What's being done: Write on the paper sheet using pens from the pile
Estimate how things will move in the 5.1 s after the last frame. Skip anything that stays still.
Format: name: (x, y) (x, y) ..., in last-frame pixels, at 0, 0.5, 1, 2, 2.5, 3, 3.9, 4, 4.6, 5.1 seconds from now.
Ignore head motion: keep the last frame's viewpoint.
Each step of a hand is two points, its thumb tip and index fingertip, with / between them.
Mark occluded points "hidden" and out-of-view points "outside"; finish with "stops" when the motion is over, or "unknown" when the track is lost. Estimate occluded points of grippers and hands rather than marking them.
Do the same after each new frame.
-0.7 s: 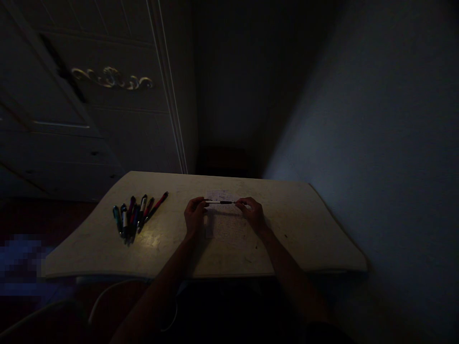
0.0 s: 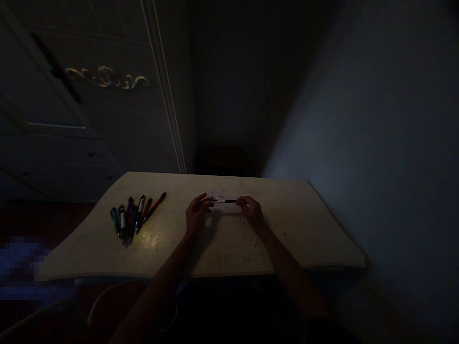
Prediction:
white pen with black grip: (224, 202) (226, 200) (226, 200) (227, 202) (228, 202) (227, 202) (228, 203) (228, 203) (206, 205) (196, 215)
left hand: (210, 201)/(206, 195) (211, 199)/(212, 200) (211, 201)/(209, 196) (216, 206)/(212, 198) (215, 204)/(215, 205) (210, 201)/(213, 203) (214, 207)/(215, 204) (214, 206)/(213, 202) (193, 199)/(193, 197) (184, 200)/(184, 205)
right hand: (238, 200)/(237, 202) (242, 197)/(239, 201) (243, 197)/(241, 201) (243, 198)/(241, 202) (244, 198)/(242, 202) (244, 198)/(242, 202) (244, 197)/(243, 206) (244, 197)/(243, 207) (239, 203)/(234, 211) (235, 205)/(233, 215)

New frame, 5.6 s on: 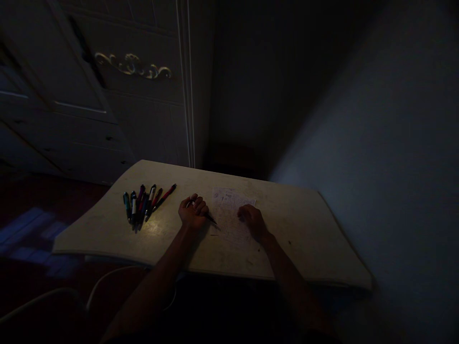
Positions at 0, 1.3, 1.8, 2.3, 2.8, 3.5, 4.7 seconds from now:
white pen with black grip: (204, 211) (218, 213) (216, 209) (232, 199) (254, 206) (257, 203) (245, 216)
left hand: (193, 196)/(193, 200) (208, 194)/(211, 191) (208, 194)/(208, 190) (215, 185)/(223, 184) (229, 199)/(231, 193) (229, 200)/(228, 199) (224, 198)/(224, 195)
right hand: (242, 207)/(239, 217) (236, 212)/(234, 213) (224, 224)/(223, 219) (232, 205)/(232, 203) (242, 199)/(245, 199) (249, 194)/(248, 195) (235, 216)/(233, 216)

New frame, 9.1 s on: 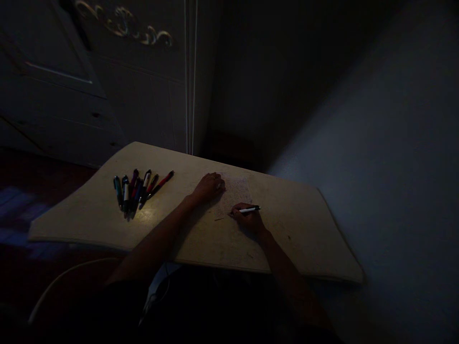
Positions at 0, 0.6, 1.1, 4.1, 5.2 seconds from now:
white pen with black grip: (245, 211) (244, 211) (246, 210) (258, 199) (264, 198)
scribbled paper sheet: (234, 202) (234, 202) (234, 202) (233, 187) (234, 192)
left hand: (224, 188)/(224, 184) (224, 188)/(224, 184) (224, 188)/(224, 184) (226, 174)/(229, 176) (221, 174)/(224, 178)
right hand: (234, 211)/(231, 214) (234, 211)/(232, 214) (235, 210)/(233, 213) (248, 194)/(250, 186) (255, 194)/(259, 185)

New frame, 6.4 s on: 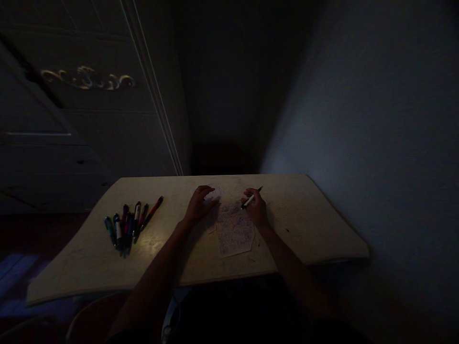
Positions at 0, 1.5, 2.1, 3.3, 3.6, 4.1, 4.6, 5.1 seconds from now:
white pen with black grip: (251, 198) (232, 195) (230, 199) (233, 197) (233, 198) (235, 197) (245, 192) (232, 190)
left hand: (219, 201)/(215, 191) (217, 206)/(219, 201) stops
right hand: (243, 198)/(246, 192) (224, 199)/(224, 201) (223, 202)/(223, 204) (224, 201)/(225, 203) (224, 202)/(224, 204) (224, 200)/(225, 203) (237, 190)/(237, 184) (235, 192)/(231, 182)

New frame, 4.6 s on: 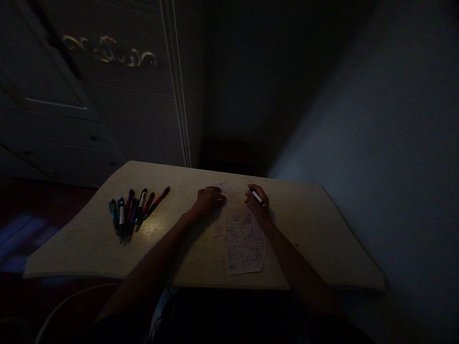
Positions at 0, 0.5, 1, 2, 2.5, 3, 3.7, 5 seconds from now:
white pen with black grip: (256, 196) (243, 192) (244, 193) (249, 183) (246, 205) (241, 200) (241, 200) (250, 197)
right hand: (248, 192)/(248, 186) (246, 194)/(244, 184) (245, 194)/(242, 189) (240, 198)/(242, 186) (233, 201)/(232, 198) (230, 200)/(230, 200) (231, 199)/(230, 201) (239, 193)/(240, 191)

